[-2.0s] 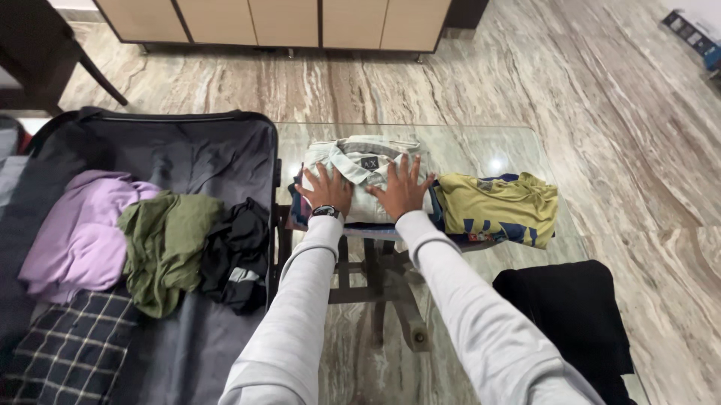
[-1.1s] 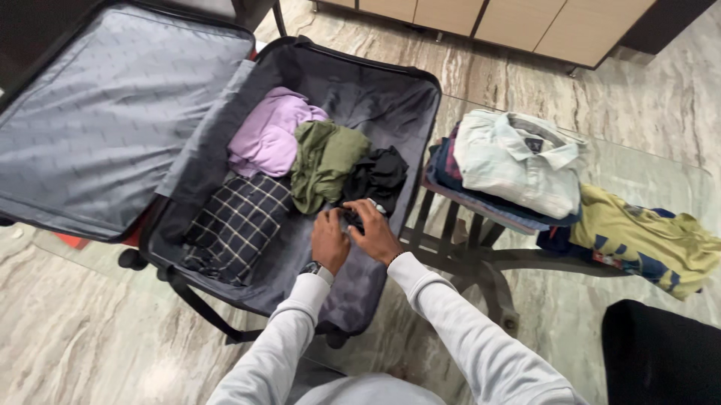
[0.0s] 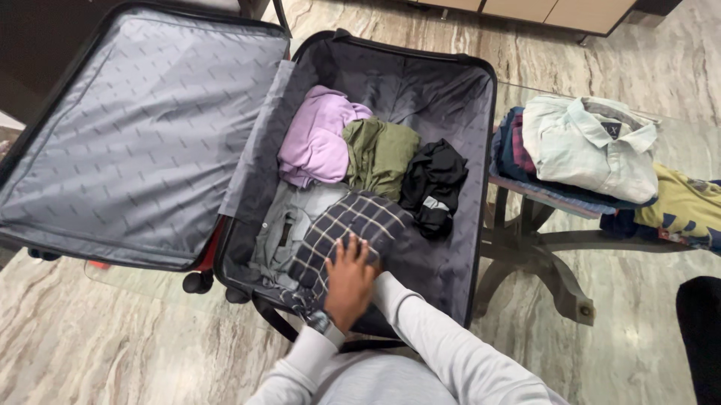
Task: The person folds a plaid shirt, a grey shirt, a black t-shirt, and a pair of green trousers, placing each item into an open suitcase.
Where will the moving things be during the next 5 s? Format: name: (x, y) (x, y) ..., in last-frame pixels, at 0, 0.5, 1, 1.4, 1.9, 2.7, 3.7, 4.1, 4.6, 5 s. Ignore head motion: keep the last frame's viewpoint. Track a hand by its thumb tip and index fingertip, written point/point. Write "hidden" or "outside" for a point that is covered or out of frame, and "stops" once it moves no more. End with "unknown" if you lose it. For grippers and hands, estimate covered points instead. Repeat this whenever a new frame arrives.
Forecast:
navy plaid shirt: (347, 242) (486, 230) (703, 265) (720, 272) (584, 287) (510, 305) (504, 303) (512, 303) (505, 302) (503, 304)
left hand: (368, 264)/(362, 239) (411, 254)/(411, 238) (475, 236)/(475, 233) (498, 264)/(510, 275) (448, 286)/(451, 284) (440, 310)/(430, 282) (434, 293)/(432, 296) (443, 291)/(439, 298) (427, 293)/(425, 297) (434, 292)/(418, 294)
right hand: (371, 254)/(361, 232) (498, 233)/(471, 205) (674, 284)/(644, 245) (679, 290)/(647, 253) (547, 290)/(544, 259) (549, 313)/(555, 304) (544, 312)/(547, 309) (546, 313)/(547, 313) (544, 312)/(544, 310) (534, 305)/(544, 298)

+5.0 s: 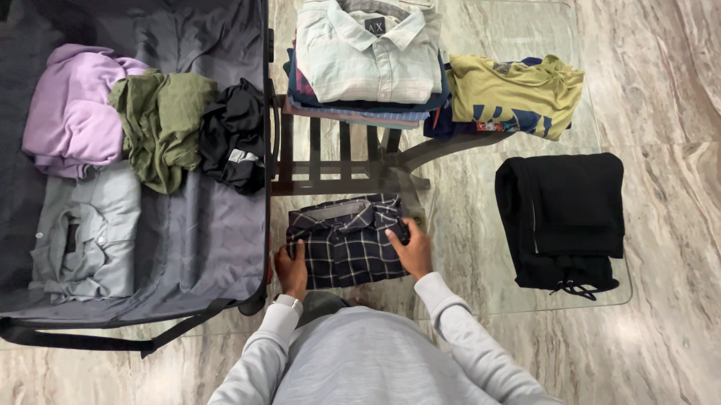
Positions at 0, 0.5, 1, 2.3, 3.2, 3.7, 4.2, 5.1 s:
navy plaid shirt: (347, 242) (348, 244) (353, 242) (348, 244) (388, 93) (384, 38) (379, 49) (379, 49)
left hand: (299, 241)/(290, 246) (292, 239)/(290, 243) (295, 230)/(297, 231) (318, 252)/(312, 231) (337, 90)/(342, 60) (364, 37)/(360, 2) (372, 57)/(374, 29) (369, 63)/(370, 38)
right hand: (390, 232)/(402, 223) (392, 229)/(389, 238) (402, 219)/(395, 218) (373, 244)/(376, 218) (447, 105)/(456, 62) (403, 27)/outside (380, 55)/(392, 24) (380, 62)/(394, 34)

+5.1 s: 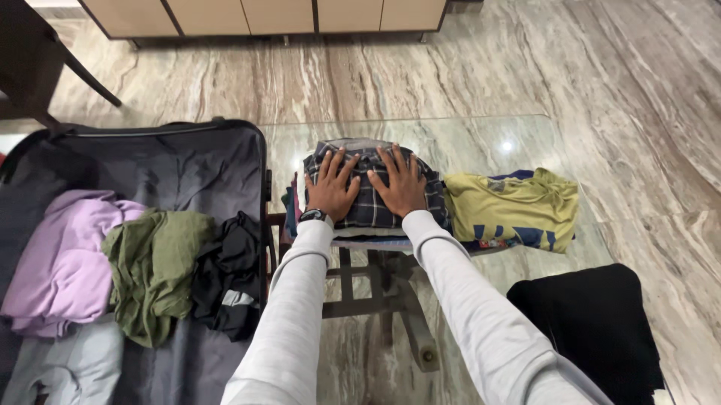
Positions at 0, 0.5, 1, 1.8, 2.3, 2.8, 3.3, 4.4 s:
grey collared shirt: (65, 369) (65, 369) (65, 369) (65, 369) (110, 349) (119, 346) (191, 379) (364, 334)
left hand: (357, 177)/(356, 153) (349, 181)/(351, 155) (300, 310)/(284, 267) (212, 355)/(178, 330) (147, 349)/(125, 332) (125, 366)/(123, 351) outside (324, 381)/(317, 356)
right hand: (368, 174)/(380, 146) (371, 180)/(384, 150) (298, 247)/(289, 232) (219, 353)/(207, 339) (199, 375)/(199, 358) (179, 362)/(188, 358) (249, 344)/(224, 341) (413, 323)/(411, 317)

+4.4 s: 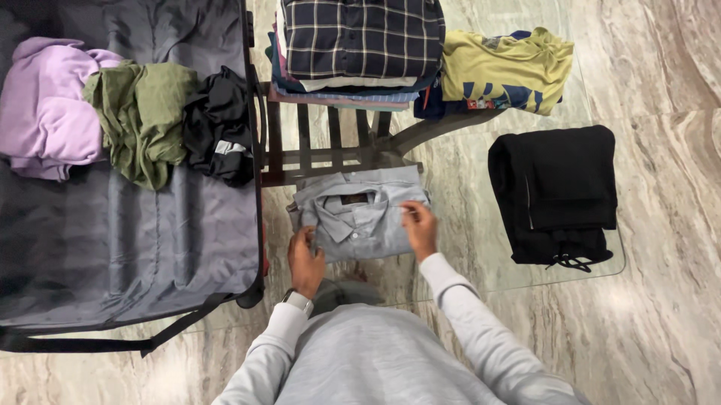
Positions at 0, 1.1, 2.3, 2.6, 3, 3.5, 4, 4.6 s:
left hand: (320, 249)/(314, 228) (351, 207)/(363, 198) (334, 209)/(348, 194) (342, 238)/(349, 229) (359, 239)/(358, 229) (350, 226)/(349, 215) (307, 214)/(301, 216) (310, 209)/(301, 211)
right hand: (404, 210)/(402, 205) (377, 218)/(384, 213) (376, 226)/(376, 203) (372, 242)/(368, 231) (370, 236)/(370, 225) (387, 222)/(382, 213) (416, 209)/(434, 203) (421, 205)/(429, 209)

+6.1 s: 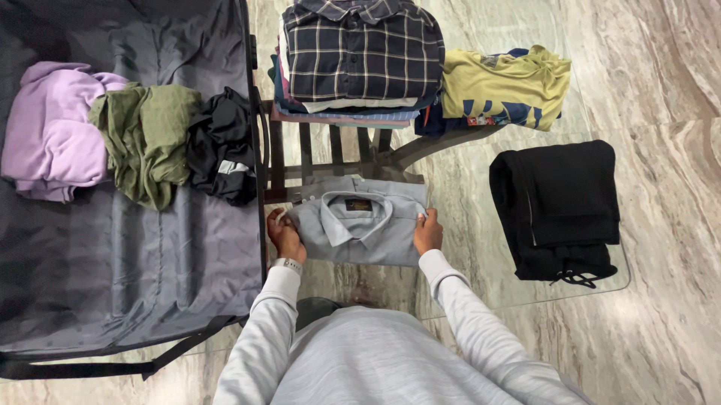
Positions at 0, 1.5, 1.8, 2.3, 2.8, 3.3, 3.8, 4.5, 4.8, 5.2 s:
grey collared shirt: (357, 220) (360, 219) (362, 218) (362, 218) (365, 223) (367, 233) (381, 143) (361, 60) (359, 31) (359, 31)
left hand: (290, 218)/(283, 208) (308, 208)/(296, 200) (315, 202)/(297, 192) (308, 196)/(302, 188) (309, 209)/(291, 212) (304, 223)/(302, 226) (287, 129)/(271, 114) (302, 77)/(296, 35) (321, 48)/(314, 28) (324, 38)/(314, 29)
right hand: (421, 213)/(427, 211) (412, 219)/(417, 216) (412, 220)/(418, 216) (416, 221)/(420, 218) (421, 224)/(441, 216) (425, 218)/(427, 212) (483, 132)/(495, 119) (377, 53)/(391, 20) (378, 38)/(394, 23) (368, 25)/(387, 16)

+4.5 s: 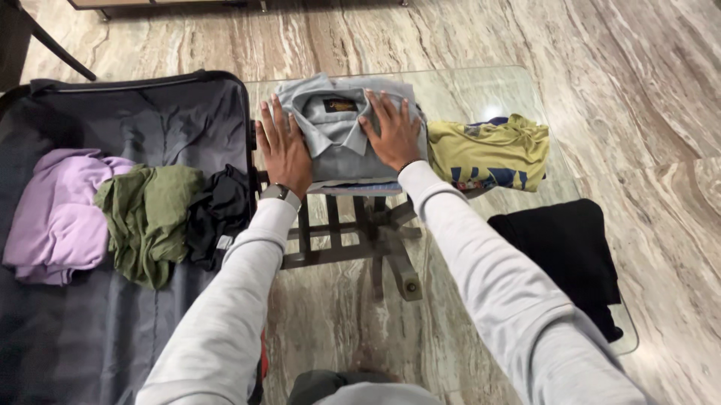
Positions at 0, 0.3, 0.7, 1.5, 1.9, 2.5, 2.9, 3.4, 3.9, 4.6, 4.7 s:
grey collared shirt: (347, 130) (344, 106) stops
black t-shirt: (219, 216) (219, 216) (219, 216) (219, 216) (219, 216) (219, 216) (219, 216) (228, 205) (247, 253) (369, 260) (376, 267)
left hand: (295, 145)/(289, 111) (312, 119)/(306, 101) (315, 109)/(305, 101) (315, 124)/(306, 114) (312, 132)/(297, 105) (276, 281)/(263, 254) (243, 278)/(236, 265) (247, 252)/(237, 243) (269, 301)/(273, 291) (295, 302)/(288, 262) (310, 295)/(311, 268)
right hand: (362, 121)/(374, 93) (363, 108)/(377, 94) (354, 96)/(370, 87) (366, 115)/(380, 101) (372, 112)/(384, 91) (287, 225)/(283, 198) (241, 259)/(231, 243) (249, 277)/(236, 268) (270, 240)/(259, 231) (495, 187)/(478, 165) (491, 187)/(483, 172)

